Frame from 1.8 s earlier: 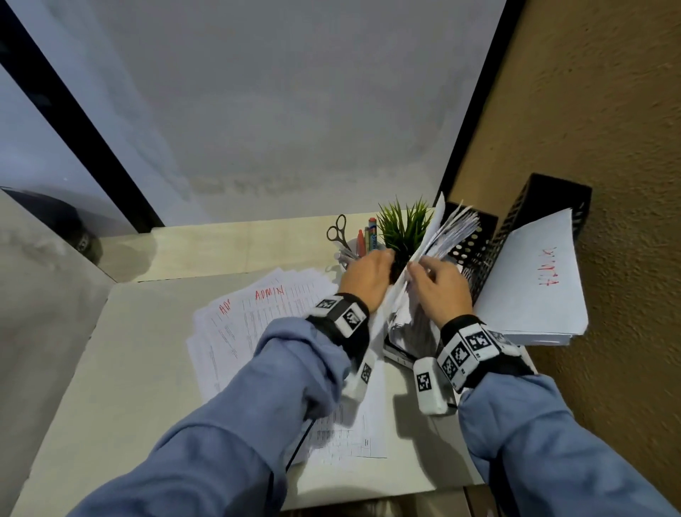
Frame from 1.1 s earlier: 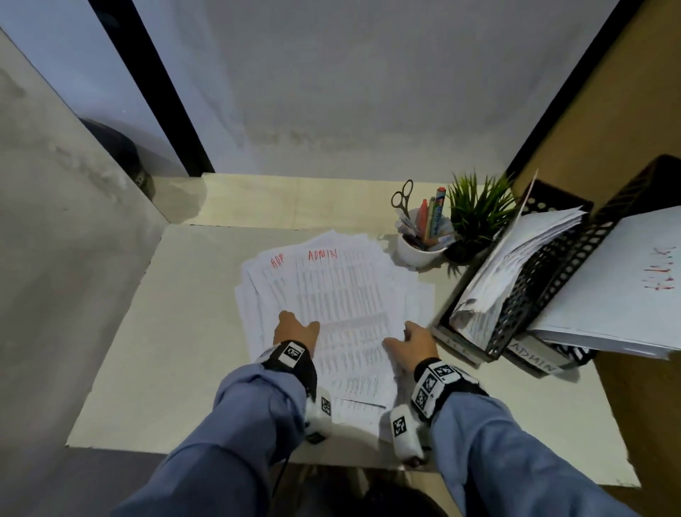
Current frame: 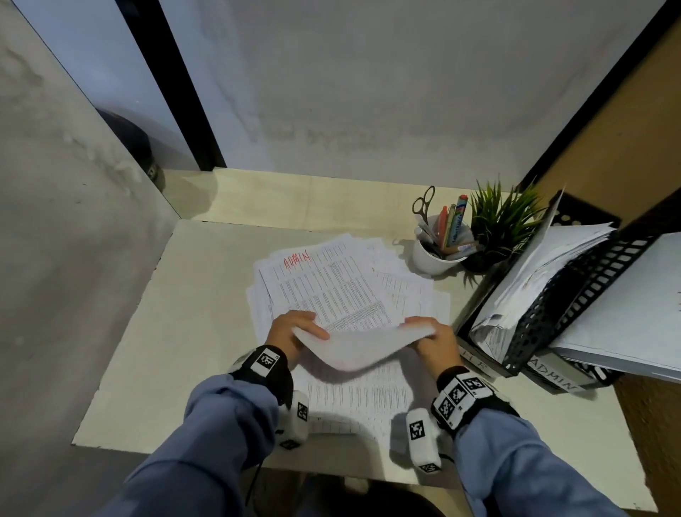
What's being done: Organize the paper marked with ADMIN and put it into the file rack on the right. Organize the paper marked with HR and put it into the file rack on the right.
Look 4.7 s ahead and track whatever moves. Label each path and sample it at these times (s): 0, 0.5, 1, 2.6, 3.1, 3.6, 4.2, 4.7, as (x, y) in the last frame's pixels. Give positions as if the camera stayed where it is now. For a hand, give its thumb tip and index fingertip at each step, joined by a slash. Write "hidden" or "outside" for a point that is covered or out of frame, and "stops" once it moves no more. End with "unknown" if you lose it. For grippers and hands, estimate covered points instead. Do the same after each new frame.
papers marked ADMIN: (362, 346) (363, 368) (350, 352) (473, 206) outside outside (657, 293) (657, 293)
papers marked HR: hidden hidden hidden hidden (400, 338) (400, 338) (400, 338) (356, 342)
left hand: (316, 341)/(326, 331) (295, 297)/(275, 300) (278, 299)/(282, 278) (451, 251)/(439, 263) (655, 310)/outside (621, 340)/(646, 303) (548, 329)/(557, 322) (316, 328)/(293, 316)
right hand: (407, 340)/(401, 323) (407, 357)/(402, 353) (405, 362)/(405, 351) (653, 298)/(658, 281) unknown

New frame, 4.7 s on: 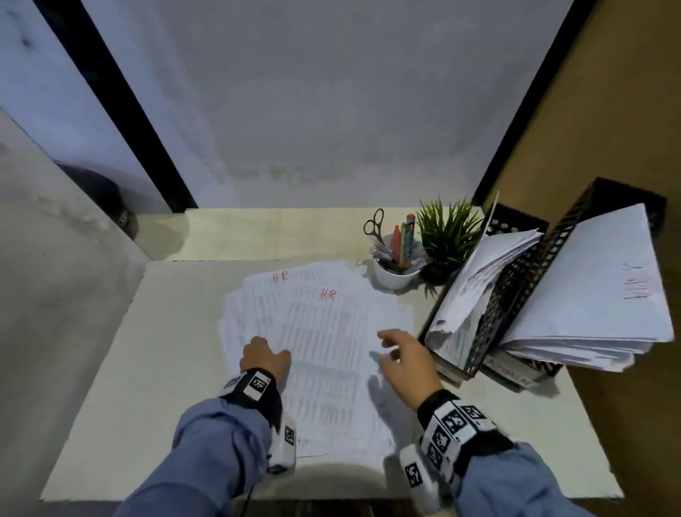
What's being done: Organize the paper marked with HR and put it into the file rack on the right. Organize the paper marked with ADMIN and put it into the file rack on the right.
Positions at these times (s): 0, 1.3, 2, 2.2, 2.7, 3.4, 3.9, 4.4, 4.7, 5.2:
papers marked HR: (322, 362) (318, 382) (321, 355) (321, 357) (306, 296) (355, 222) (474, 245) (502, 254) (489, 258) (469, 271)
papers marked ADMIN: hidden hidden (325, 397) (325, 397) (325, 397) (325, 397) (325, 397) (325, 397) (325, 397) (320, 356)
stack of HR papers: (477, 286) (477, 286) (477, 286) (477, 286) (477, 286) (479, 273) (513, 269) (519, 260) (500, 262) (477, 287)
left hand: (284, 353)/(263, 344) (260, 346)/(249, 341) (249, 377)/(256, 371) (261, 361)/(265, 366) (269, 308)/(262, 298) (318, 252)/(325, 242) (442, 234)/(451, 225) (475, 282)/(464, 274) (490, 253)/(473, 277) (282, 361)/(259, 359)
right hand: (383, 352)/(379, 333) (380, 383)/(364, 376) (370, 366)/(369, 362) (372, 367)/(369, 354) (357, 311)/(351, 309) (456, 282)/(482, 296) (511, 290)/(512, 283) (479, 291)/(523, 258) (483, 280)/(511, 261) (375, 365)/(376, 369)

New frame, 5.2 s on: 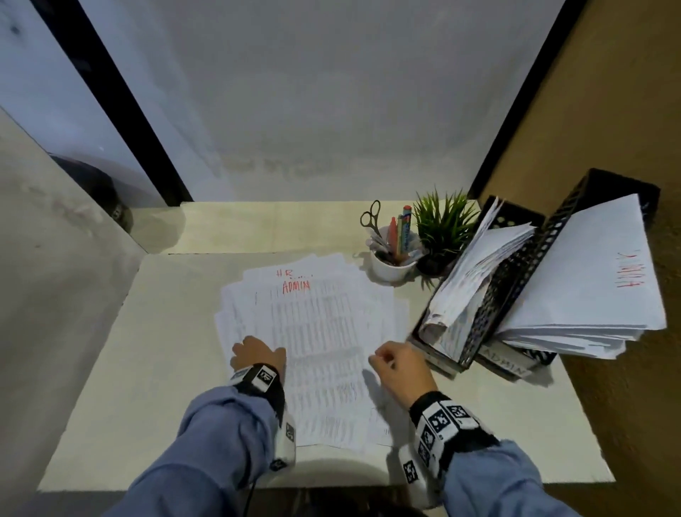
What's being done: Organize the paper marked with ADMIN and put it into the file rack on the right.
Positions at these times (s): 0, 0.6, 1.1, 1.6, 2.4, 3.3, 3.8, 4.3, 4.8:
papers marked ADMIN: (317, 346) (310, 346) (310, 351) (317, 361) (333, 362) (335, 371) (323, 347) (309, 293) (356, 286)
left hand: (279, 352)/(256, 351) (258, 350)/(256, 341) (259, 357)/(264, 354) (282, 352)/(258, 327) (273, 348)/(281, 358) (279, 341)/(267, 336) (251, 342)/(263, 334) (278, 284)/(272, 279) (305, 299)/(306, 317)
right hand: (371, 355)/(373, 359) (365, 361)/(377, 361) (352, 334)/(377, 316) (351, 361)/(376, 336) (386, 368)/(379, 352) (377, 355)/(372, 355) (369, 353)/(368, 345) (351, 284)/(347, 273) (386, 317)/(382, 318)

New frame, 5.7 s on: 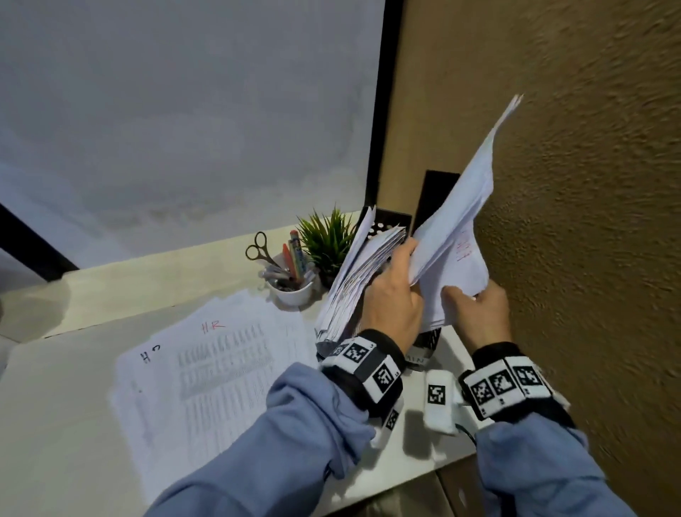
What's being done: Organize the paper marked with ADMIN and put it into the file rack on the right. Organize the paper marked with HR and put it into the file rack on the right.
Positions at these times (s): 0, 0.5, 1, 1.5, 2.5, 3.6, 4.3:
papers marked ADMIN: (458, 213) (461, 230) (438, 246) (439, 260) (428, 266) stops
papers marked HR: (229, 384) (229, 384) (229, 384) (229, 384) (228, 395) (236, 410) (243, 419)
left hand: (405, 284)/(416, 240) (408, 311)/(416, 283) (412, 315)/(412, 294) (381, 327)/(396, 303) (182, 423)/(180, 410) (125, 429)/(136, 419) (155, 422)/(169, 406)
right hand: (449, 291)/(450, 276) (453, 282)/(460, 293) (450, 277)/(453, 262) (459, 265)/(472, 243) (270, 394)/(283, 379) (293, 383)/(289, 377) (259, 382)/(266, 389)

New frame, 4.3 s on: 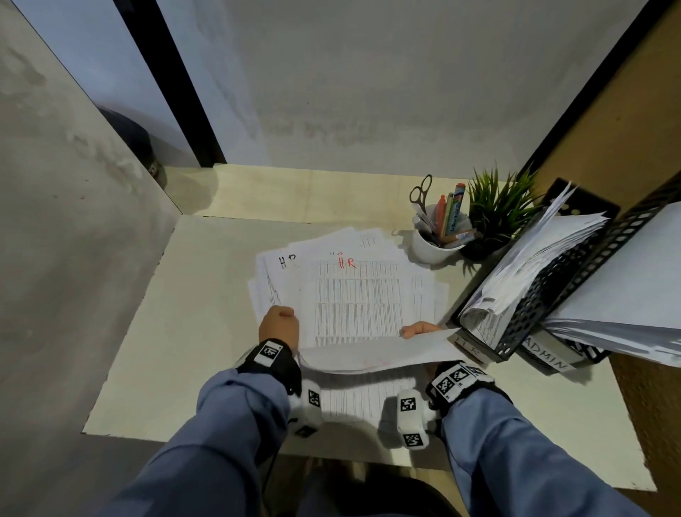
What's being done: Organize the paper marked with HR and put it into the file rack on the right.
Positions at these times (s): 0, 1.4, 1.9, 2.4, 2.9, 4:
papers marked HR: (372, 354) (374, 345) (367, 322) (361, 265) (390, 228) (540, 248)
papers marked ADMIN: hidden (315, 266) (329, 309) (355, 383) stops
stack of HR papers: (527, 269) (527, 269) (527, 269) (527, 269) (535, 248) (566, 230)
left hand: (287, 323)/(299, 314) (286, 297)/(265, 318) (305, 332)/(322, 314) (316, 284)/(313, 264) (351, 223)/(352, 235) (544, 234)/(538, 229)
right hand: (397, 326)/(401, 335) (428, 339)/(422, 339) (400, 339)/(399, 326) (406, 288)/(409, 273) (503, 223)/(569, 209) (563, 265)/(549, 253)

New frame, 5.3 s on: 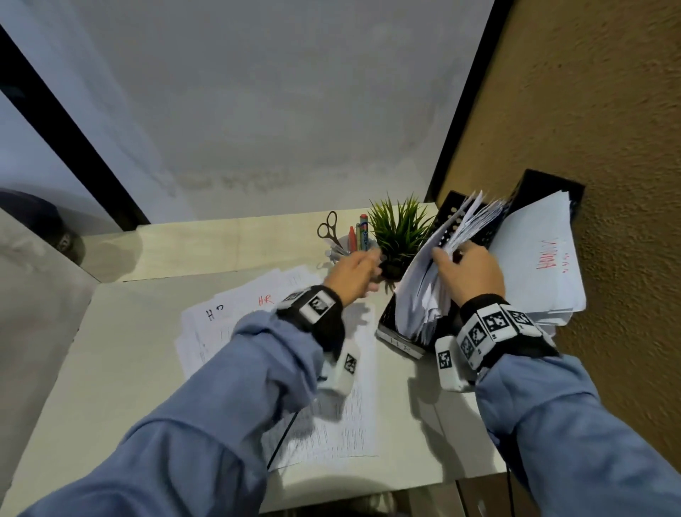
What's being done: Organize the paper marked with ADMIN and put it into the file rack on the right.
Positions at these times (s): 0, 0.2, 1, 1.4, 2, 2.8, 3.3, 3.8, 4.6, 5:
papers marked HR: (424, 277) (428, 243) (423, 248) stops
papers marked ADMIN: (319, 426) (319, 426) (268, 384) (283, 388) (308, 381) (299, 393) (298, 388) (288, 387) (282, 377) (276, 357)
stack of HR papers: (447, 256) (439, 250) (426, 266) stops
left hand: (377, 248)/(381, 260) (289, 323)/(286, 323) (222, 386)/(226, 374) (227, 398)/(234, 394) (279, 358)/(279, 361) (225, 376)/(220, 364) (244, 380)/(227, 382) (213, 376)/(217, 379) (207, 376)/(222, 368) (241, 346)/(244, 337)
right hand: (436, 248)/(449, 259) (387, 256)/(386, 271) (326, 383)/(338, 376) (329, 380)/(330, 358) (355, 378)/(344, 370) (358, 380)/(348, 372) (359, 380)/(348, 372) (356, 377)/(350, 368) (350, 372)/(347, 364) (331, 361)/(331, 345)

